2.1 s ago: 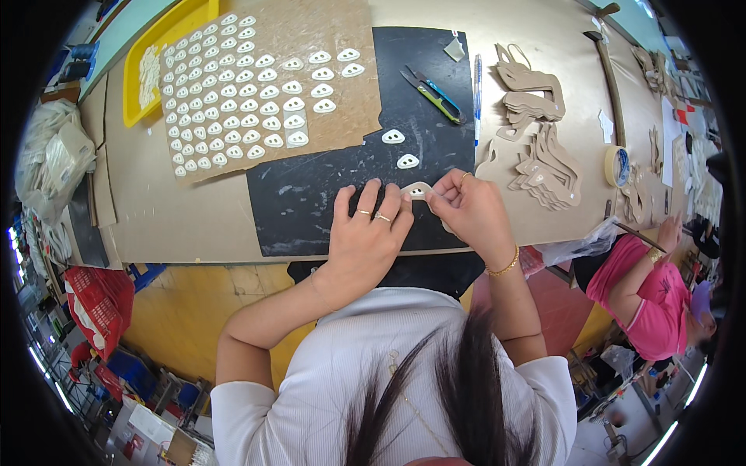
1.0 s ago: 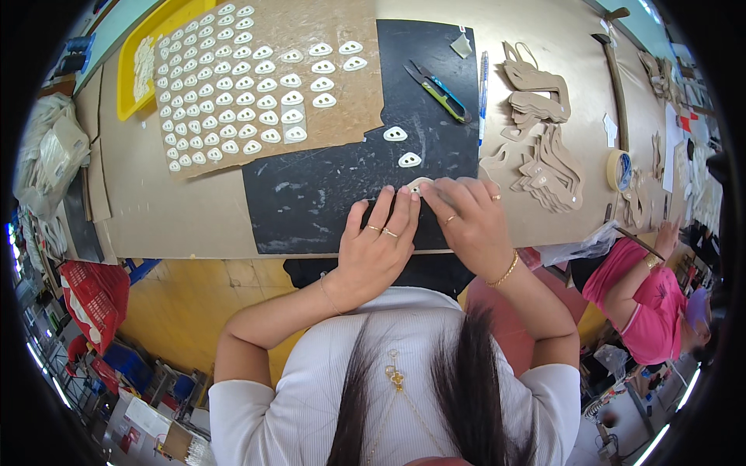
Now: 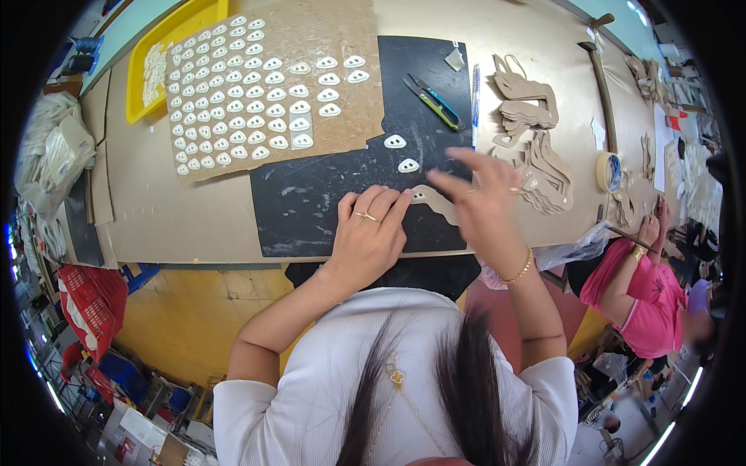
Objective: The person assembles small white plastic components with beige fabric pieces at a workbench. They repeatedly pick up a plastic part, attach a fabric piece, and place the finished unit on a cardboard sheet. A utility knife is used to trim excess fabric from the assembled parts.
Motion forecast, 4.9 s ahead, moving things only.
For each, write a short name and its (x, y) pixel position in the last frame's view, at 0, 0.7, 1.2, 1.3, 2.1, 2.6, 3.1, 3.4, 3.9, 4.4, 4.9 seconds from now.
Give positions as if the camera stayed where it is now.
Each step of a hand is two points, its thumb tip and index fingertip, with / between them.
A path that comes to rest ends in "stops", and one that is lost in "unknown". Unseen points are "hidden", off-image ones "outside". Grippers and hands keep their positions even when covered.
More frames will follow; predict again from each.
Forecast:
beige fabric cutout: (444, 209) (430, 203) (429, 206) (429, 205) (465, 213) (460, 215) (477, 217) (535, 203) (556, 167) stops
beige fabric cutout: (530, 111) (530, 111) (530, 111) (530, 111) (530, 111) (530, 111) (530, 111) (530, 111) (530, 111) (526, 109) (499, 149)
left hand: (394, 225)/(407, 193) (408, 193)/(402, 183) (404, 197)/(402, 186) (404, 199)/(402, 186) (403, 224)/(412, 196) (410, 205)/(407, 183) (395, 215)/(400, 189) (393, 213)/(402, 187) (398, 213)/(409, 186) (397, 211)/(408, 188) (412, 202)/(410, 169)
right hand: (457, 194)/(446, 170) (422, 189)/(433, 193) (420, 189)/(432, 193) (420, 189)/(431, 194) (486, 191)/(502, 182) (466, 202)/(482, 192) (493, 197)/(494, 187) (547, 197)/(548, 183) (577, 181)/(584, 175) (524, 111)/(527, 102) (500, 151)/(500, 147)

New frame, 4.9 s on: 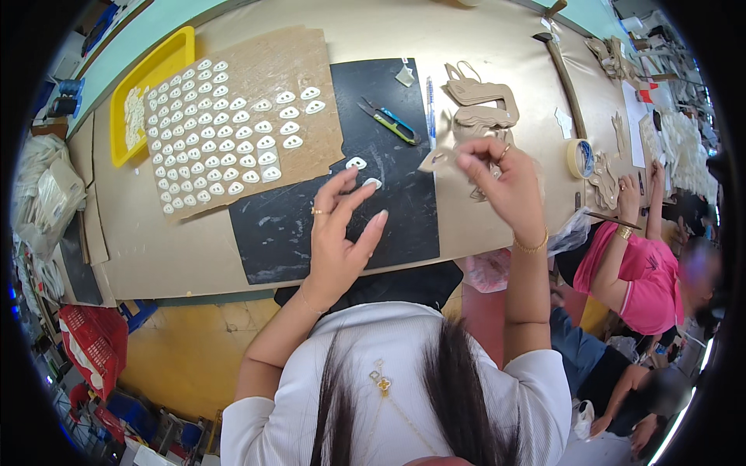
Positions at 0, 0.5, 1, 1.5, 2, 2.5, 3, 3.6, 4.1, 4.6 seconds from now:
beige fabric cutout: (457, 155) (434, 212) (422, 199) (390, 190) (390, 190) (391, 189) (392, 192) (400, 198) (402, 201) (399, 190)
left hand: (380, 218)/(373, 187) (393, 214)/(410, 200) (234, 287)/(226, 269) (346, 238)/(341, 206) (362, 228)/(363, 195) (365, 224)/(365, 195) (363, 221)/(363, 199) (370, 228)/(373, 190) (369, 229)/(374, 191) (371, 228)/(380, 189)
right hand: (458, 157)/(459, 153) (425, 211)/(423, 207) (415, 191)/(411, 188) (382, 182)/(388, 183) (381, 183)/(388, 181) (383, 183)/(389, 180) (387, 183)/(393, 182) (387, 179)/(392, 182) (386, 182)/(395, 182) (385, 176)/(396, 174)

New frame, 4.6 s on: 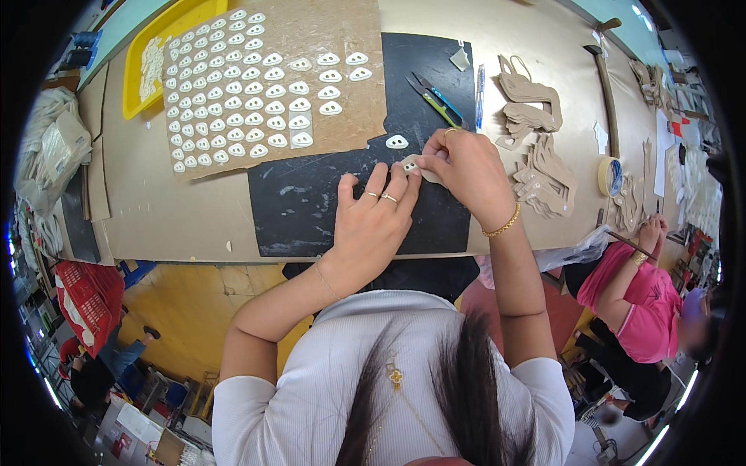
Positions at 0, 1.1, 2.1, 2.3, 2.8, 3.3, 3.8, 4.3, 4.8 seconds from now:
beige fabric cutout: (434, 176) (442, 175) (518, 204) (563, 173) stops
beige fabric cutout: (533, 113) (533, 113) (533, 113) (533, 113) (533, 113) (526, 110) (539, 115) (536, 127) (445, 221)
left hand: (398, 211)/(415, 172) (403, 207)/(409, 194) (395, 219)/(394, 186) (360, 269)/(340, 225) outside outside outside (242, 433)/(220, 390) (398, 210)/(418, 181)
right hand: (422, 159)/(432, 158) (439, 143)/(451, 142) (529, 174)/(528, 166) (572, 174)/(572, 167) (573, 157)/(581, 153) (527, 110)/(530, 101) (538, 106)/(540, 96) (523, 139)/(521, 137) (432, 199)/(432, 197)

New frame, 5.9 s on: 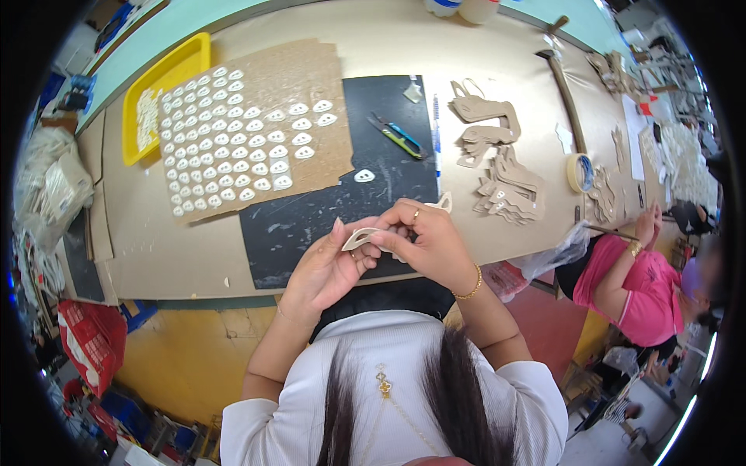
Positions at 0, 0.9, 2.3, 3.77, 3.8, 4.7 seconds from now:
beige fabric cutout: (396, 245) (384, 271) (389, 237) (372, 247) (372, 247) (415, 213)
blue and green thread snips: (399, 136) (399, 136) (423, 255) (433, 146) (429, 144) (426, 137)
left hand: (331, 221)/(369, 220) (315, 238)/(323, 243) (367, 272)/(378, 249) (344, 277)/(343, 233) (345, 279)/(343, 234) (221, 265)/(209, 260)
right hand: (372, 238)/(378, 233) (359, 253)/(367, 249) (406, 271)/(419, 248) (421, 162)/(431, 139) (419, 162)/(428, 135) (429, 204)/(429, 198)

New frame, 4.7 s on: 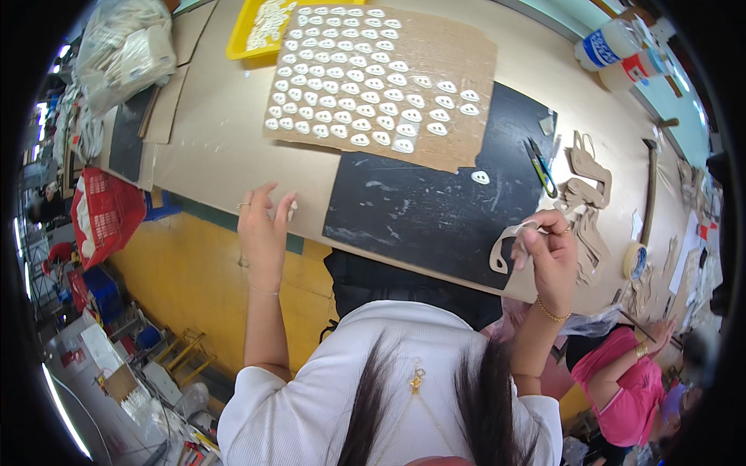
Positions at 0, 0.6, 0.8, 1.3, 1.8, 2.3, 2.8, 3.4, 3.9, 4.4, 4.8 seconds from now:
beige fabric cutout: (513, 232) (516, 214) (492, 190) (488, 189) (489, 188) (490, 188) (495, 204) (492, 183) (492, 179) (492, 187) (490, 178)
left hand: (289, 198)/(277, 187) (454, 214)/(467, 194) (444, 209)/(456, 189) (439, 207)/(466, 182) (439, 207)/(466, 182) (454, 204)/(465, 182) (458, 212)/(467, 186) (460, 211)/(472, 180) (452, 211)/(468, 180) (451, 217)/(465, 186) (467, 209)/(478, 186)
right hand: (528, 230)/(528, 224) (513, 201)/(513, 203) (486, 179)/(490, 186) (481, 179)/(485, 186) (480, 179)/(485, 186) (483, 184)/(488, 188) (485, 181)/(491, 188) (488, 201)/(485, 183) (482, 200)/(480, 178) (491, 193)/(483, 170) (487, 194)/(478, 173)

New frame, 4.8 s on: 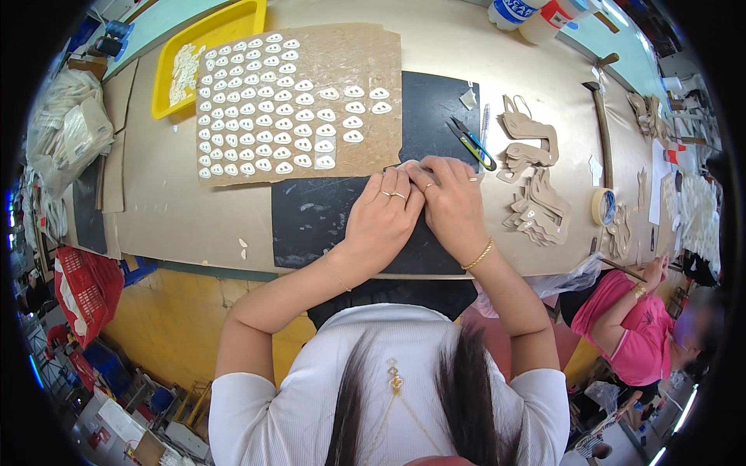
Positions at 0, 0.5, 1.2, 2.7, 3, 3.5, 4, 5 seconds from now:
beige fabric cutout: (420, 169) (461, 196) (460, 230) (558, 205) (558, 205) (558, 205) hidden hidden
white two-hole plastic part: (381, 107) (381, 107) (381, 107) (381, 107) (381, 107) (381, 107) (381, 107) (397, 77)
blue and green thread snips: (472, 144) (472, 144) (472, 144) (472, 144) (473, 144) (430, 113) (399, 102) (417, 77)
left hand: (407, 205)/(412, 180) (407, 204)/(419, 181) (414, 234)/(428, 215) (402, 244)/(417, 221) (380, 226)/(379, 191) (394, 229)/(392, 191) stops
right hand: (424, 184)/(410, 166) (479, 189)/(486, 171) (475, 240)/(475, 229) (567, 224)/(573, 212) (498, 165)/(504, 152) (432, 127)/(435, 113) (413, 105)/(410, 103) (415, 95)/(412, 88)

